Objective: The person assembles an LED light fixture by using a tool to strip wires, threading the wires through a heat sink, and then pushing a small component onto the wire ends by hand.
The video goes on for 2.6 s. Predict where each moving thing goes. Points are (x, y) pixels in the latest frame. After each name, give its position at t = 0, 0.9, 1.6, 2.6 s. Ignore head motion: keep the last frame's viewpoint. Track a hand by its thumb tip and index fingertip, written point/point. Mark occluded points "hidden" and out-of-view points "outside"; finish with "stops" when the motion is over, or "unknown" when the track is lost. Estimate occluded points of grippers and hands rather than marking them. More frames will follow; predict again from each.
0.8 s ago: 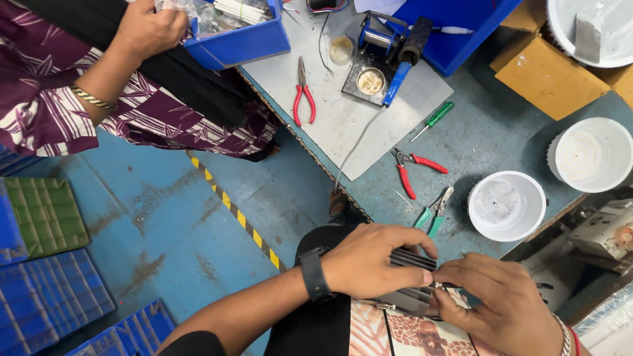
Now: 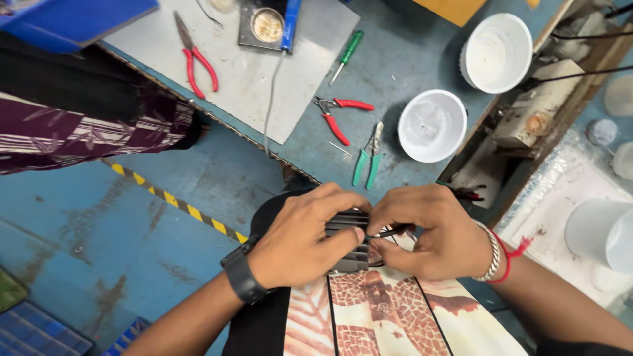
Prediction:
right hand: (382, 246)/(374, 233) (385, 250)/(386, 238) (378, 240)/(372, 225) (385, 242)/(386, 228)

